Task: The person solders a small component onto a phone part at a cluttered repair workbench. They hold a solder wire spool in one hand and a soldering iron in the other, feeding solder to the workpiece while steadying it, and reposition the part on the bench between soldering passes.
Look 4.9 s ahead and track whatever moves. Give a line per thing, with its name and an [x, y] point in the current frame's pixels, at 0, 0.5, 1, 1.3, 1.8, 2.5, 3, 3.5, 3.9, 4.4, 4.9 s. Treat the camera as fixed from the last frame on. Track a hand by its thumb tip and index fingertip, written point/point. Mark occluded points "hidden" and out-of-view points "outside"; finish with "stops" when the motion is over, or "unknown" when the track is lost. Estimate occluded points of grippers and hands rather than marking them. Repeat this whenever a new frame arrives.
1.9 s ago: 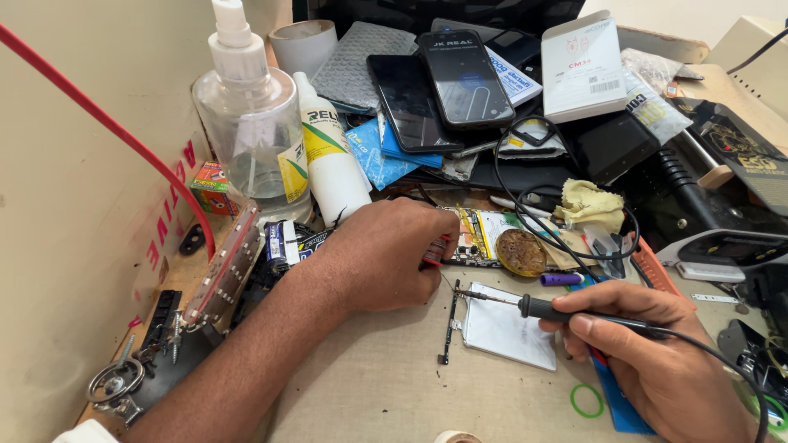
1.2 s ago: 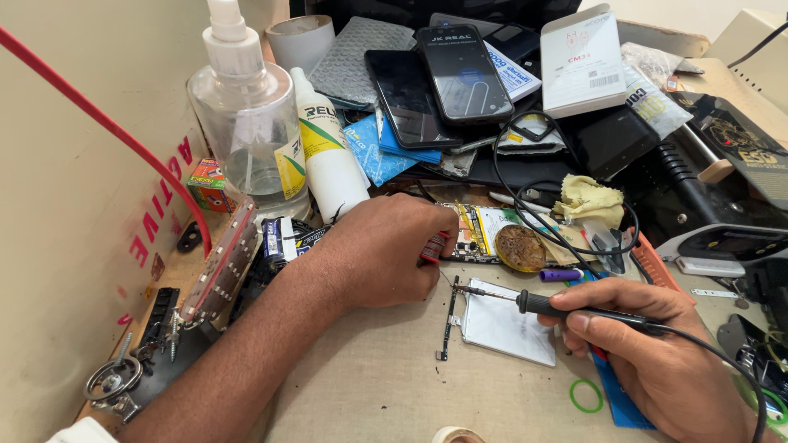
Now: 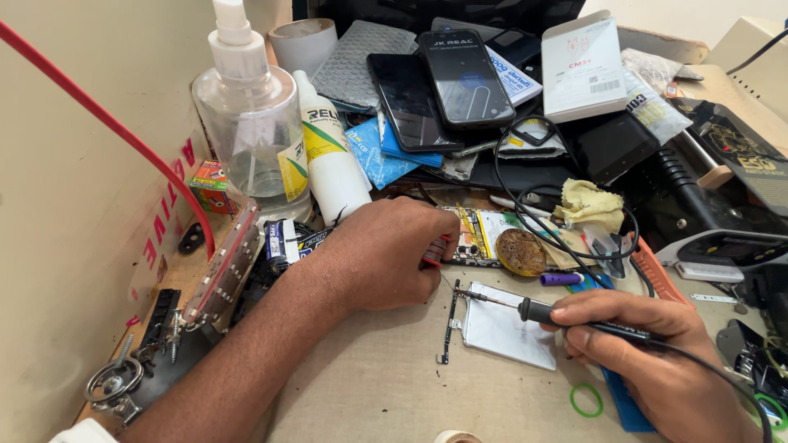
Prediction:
black soldering iron: [559, 317] [560, 325] [567, 324] [560, 322] [562, 337] [577, 320] [568, 323] [563, 327] [562, 326] [562, 326] [581, 305]
red solder wire spool: [435, 251] [435, 250] [435, 251] [435, 250] [434, 250] [431, 232] [432, 240] stops
left hand: [421, 278]/[434, 258] [423, 278]/[434, 257] [423, 277]/[436, 257] [423, 276]/[436, 256] [423, 278]/[436, 257] [440, 264]/[446, 244] [436, 271]/[442, 246] stops
right hand: [578, 340]/[567, 321] [583, 352]/[569, 334] [595, 348]/[578, 329] [578, 348]/[566, 327] [585, 368]/[557, 348] [594, 350]/[585, 324] [583, 349]/[574, 327] [587, 353]/[575, 326] [583, 351]/[573, 326] [584, 352]/[572, 326] [593, 334]/[595, 303]

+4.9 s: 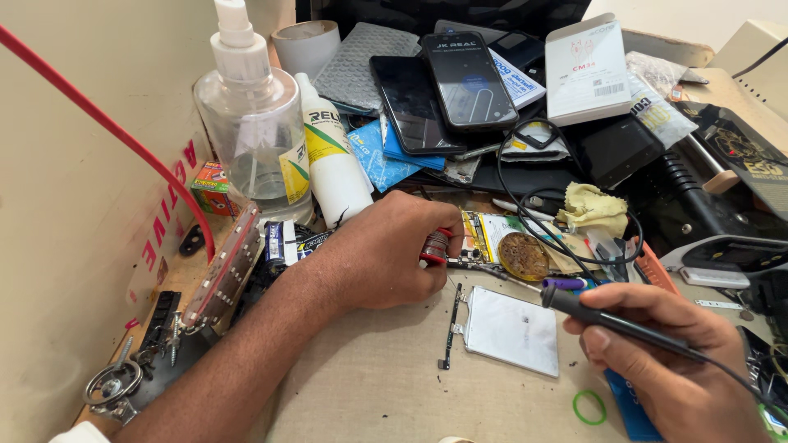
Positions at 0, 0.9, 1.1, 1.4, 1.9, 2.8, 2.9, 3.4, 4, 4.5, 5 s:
black soldering iron: [584, 311] [591, 271] [601, 279] [589, 288] [592, 285] [583, 288] [579, 289] stops
right hand: [596, 341]/[598, 309] [614, 267]/[579, 257] [629, 277]/[590, 263] [607, 288]/[575, 277] [614, 282]/[581, 271] [595, 285]/[569, 277] [593, 289]/[564, 278] [580, 291]/[555, 279] stops

